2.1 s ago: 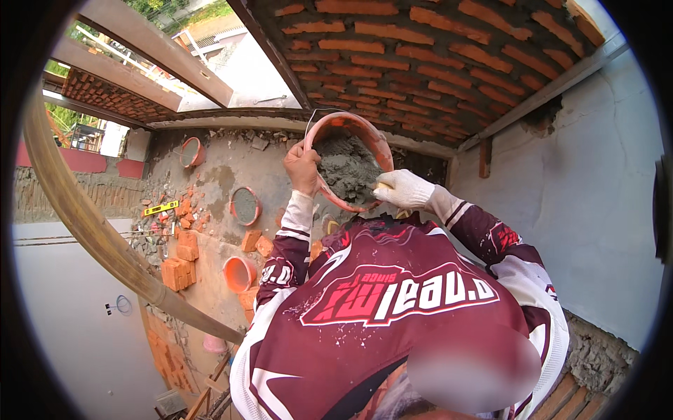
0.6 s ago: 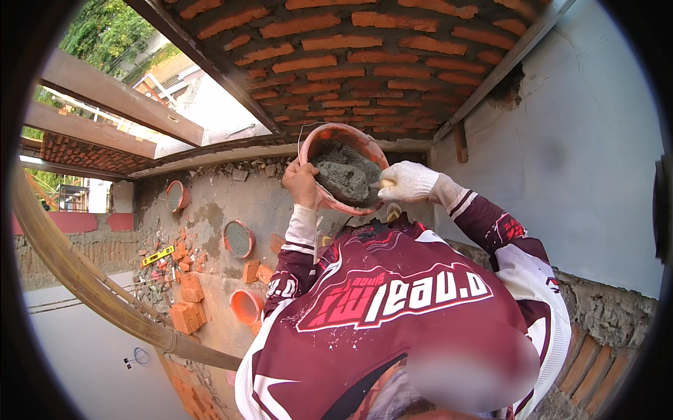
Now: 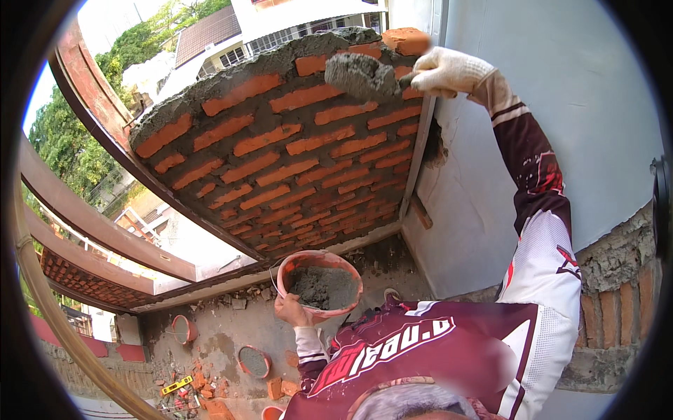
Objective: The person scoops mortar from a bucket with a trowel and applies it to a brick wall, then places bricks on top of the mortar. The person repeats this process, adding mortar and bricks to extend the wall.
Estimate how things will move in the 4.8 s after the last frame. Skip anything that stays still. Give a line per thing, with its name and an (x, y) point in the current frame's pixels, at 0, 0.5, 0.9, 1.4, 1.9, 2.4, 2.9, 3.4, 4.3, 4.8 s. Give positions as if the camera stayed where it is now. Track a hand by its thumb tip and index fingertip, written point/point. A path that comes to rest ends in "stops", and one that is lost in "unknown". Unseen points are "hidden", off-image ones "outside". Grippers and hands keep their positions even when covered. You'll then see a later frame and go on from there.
orange mortar bucket with wire handle: (320, 285) (296, 316) (290, 327) (288, 330) (284, 329) (286, 336) (287, 323) (300, 287) (311, 285) (313, 279)
wooden-handled trowel: (391, 81) (408, 6) outside (432, 18) (385, 72) (397, 77) (286, 141) (307, 287) (338, 296) (342, 292)
left hand: (293, 296)/(289, 297) (274, 331)/(273, 338) (271, 344)/(269, 352) (271, 347)/(267, 351) (266, 349)/(264, 354) (267, 353)/(266, 357) (266, 337)/(263, 343) (273, 293)/(266, 285) (284, 285)/(280, 280) (288, 278)/(284, 272)
right hand: (417, 85)/(424, 90) (429, 22)/(426, 12) (437, 13)/(432, 6) (440, 38)/(447, 36) (385, 86)/(380, 89) (399, 86)/(391, 91) (292, 163)/(293, 166) (326, 287)/(325, 282) (348, 301)/(347, 295) (348, 294)/(348, 288)

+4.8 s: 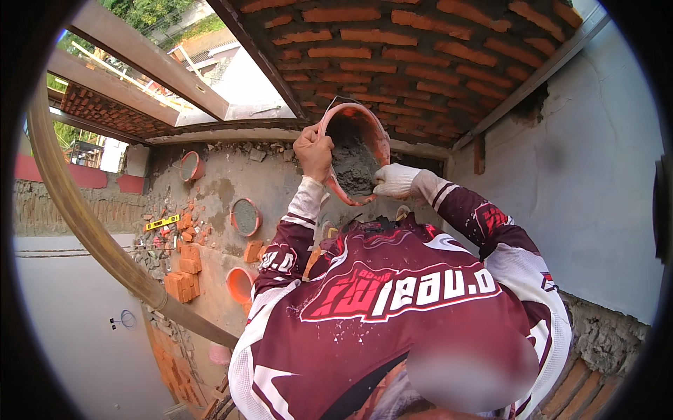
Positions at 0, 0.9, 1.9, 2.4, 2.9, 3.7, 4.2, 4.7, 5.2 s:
orange mortar bucket with wire handle: (353, 153) (364, 160) (343, 182) (333, 176) (360, 146) (349, 157) (315, 182) (303, 195) (305, 197)
wooden-handled trowel: (373, 182) (377, 193) hidden (408, 53) (388, 133) (462, 68) outside hidden hidden
left hand: (327, 141)/(326, 133) (335, 146)/(328, 149) (313, 176)/(310, 170) (301, 171)/(298, 168) (330, 132)/(326, 134) (312, 151)/(307, 154) (281, 180)/(278, 179) (272, 197)/(270, 201) (276, 202)/(273, 205)
right hand: (379, 187)/(381, 182) (381, 198)/(384, 196) unknown

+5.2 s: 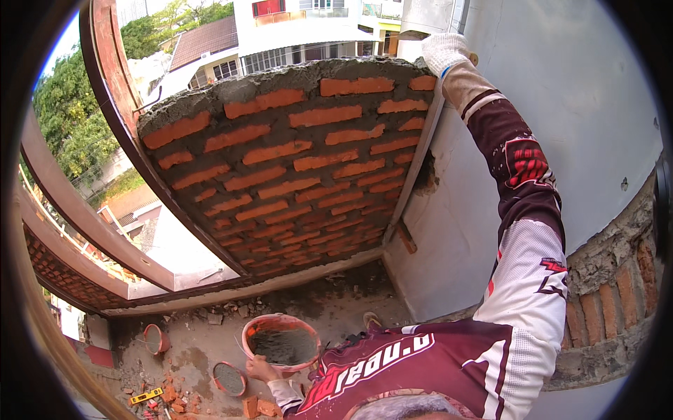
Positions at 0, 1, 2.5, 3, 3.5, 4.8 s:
orange mortar bucket with wire handle: (282, 343) (275, 344) (274, 338) (284, 324) (293, 320) (341, 314)
wooden-handled trowel: (421, 37) (412, 103) (382, 124) (372, 119) (313, 304) (359, 316)
left hand: (259, 357)/(258, 360) (253, 359)/(251, 365) (247, 350)/(247, 351) (258, 340)/(256, 340) (271, 334)/(272, 334) (346, 325)/(341, 325)
right hand: (431, 57)/(433, 53) (418, 119)/(425, 113) (396, 138)/(391, 141) (396, 132)/(389, 136) (348, 289)/(346, 285) (386, 319)/(387, 317)

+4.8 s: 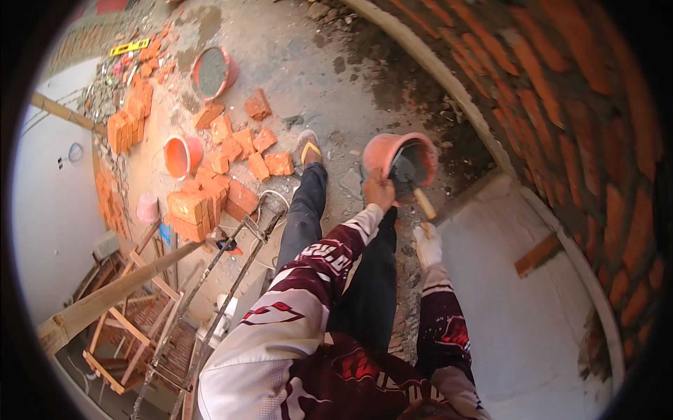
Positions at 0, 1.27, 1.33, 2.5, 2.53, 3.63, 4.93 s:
orange mortar bucket with wire handle: (402, 166) (390, 147) stops
full orange brick: (186, 206) (170, 194) (169, 193) (290, 158) (316, 166) (398, 178) (287, 158)
full orange brick: (187, 227) (187, 227) (187, 227) hidden hidden (194, 231) (252, 172)
left hand: (387, 180)/(384, 170) (186, 215)/(197, 224) (185, 216)/(195, 220) (313, 189)/(325, 191) (325, 200)/(337, 201) (194, 225)/(200, 242) (239, 186)/(275, 169)
right hand: (415, 229)/(419, 224) (391, 217)/(395, 213) (390, 215)/(395, 211) (343, 178)/(343, 180) (354, 180)/(349, 182) (369, 174)/(383, 171) (241, 197)/(244, 139)

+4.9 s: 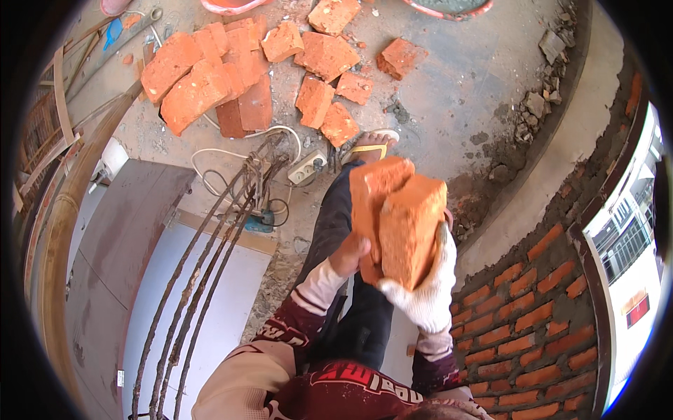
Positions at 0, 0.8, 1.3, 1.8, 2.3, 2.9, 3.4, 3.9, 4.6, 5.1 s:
full orange brick: (412, 231) (310, 244) (331, 271) (363, 327) (415, 388) (403, 407) (383, 393) (411, 387) (456, 414) (465, 403)
full orange brick: (374, 205) (296, 185) (320, 212) (356, 300) hidden hidden hidden hidden outside outside
broken half brick: (327, 56) (319, 55) (358, 107) (481, 286) outside hidden hidden hidden hidden hidden
left hand: (362, 230)/(383, 208) (288, 198)/(338, 187) (317, 220)/(360, 221) (353, 316)/(378, 294) (409, 391)/(448, 389) outside/(443, 406) (354, 414)/(426, 392) (349, 417)/(426, 396) outside outside/(503, 406)
right hand: (377, 284)/(444, 225) (320, 92)/(315, 42) (359, 110)/(359, 102) (501, 307)/(493, 282) unknown

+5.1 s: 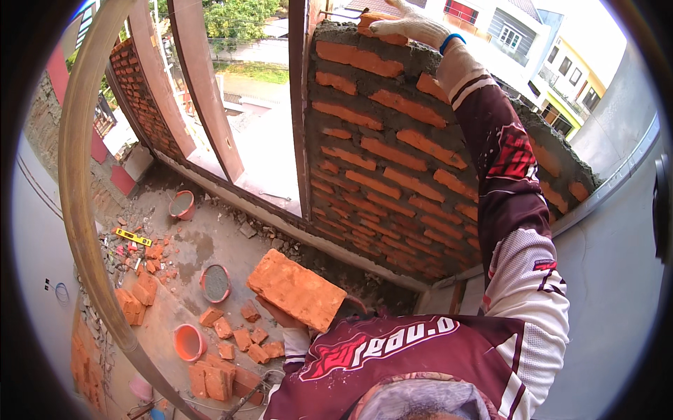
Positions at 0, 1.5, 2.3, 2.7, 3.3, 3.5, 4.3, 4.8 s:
full orange brick: (298, 290) (278, 336) (273, 297) (430, 77) (416, 41) (414, 41) (414, 41) (423, 41)
full orange brick: (279, 313) (267, 361) (266, 323) (272, 307) (266, 325) (266, 323) (280, 316) (294, 283)
broken half brick: (383, 27) (317, 273) hidden hidden hidden hidden hidden hidden
left hand: (255, 299)/(271, 274) (253, 371)/(251, 343) (239, 332)/(240, 301) (245, 323)/(256, 291) (240, 346)/(243, 317) (239, 343)/(244, 314) (248, 329)/(260, 302) (255, 295)/(270, 265)
right hand: (373, 27)/outside (312, 274)/(318, 260) (286, 318)/(260, 276) (442, 98)/(424, 44) (424, 47)/(408, 22) (421, 45)/(403, 21) (419, 46)/(404, 19) (362, 216)/(351, 165)

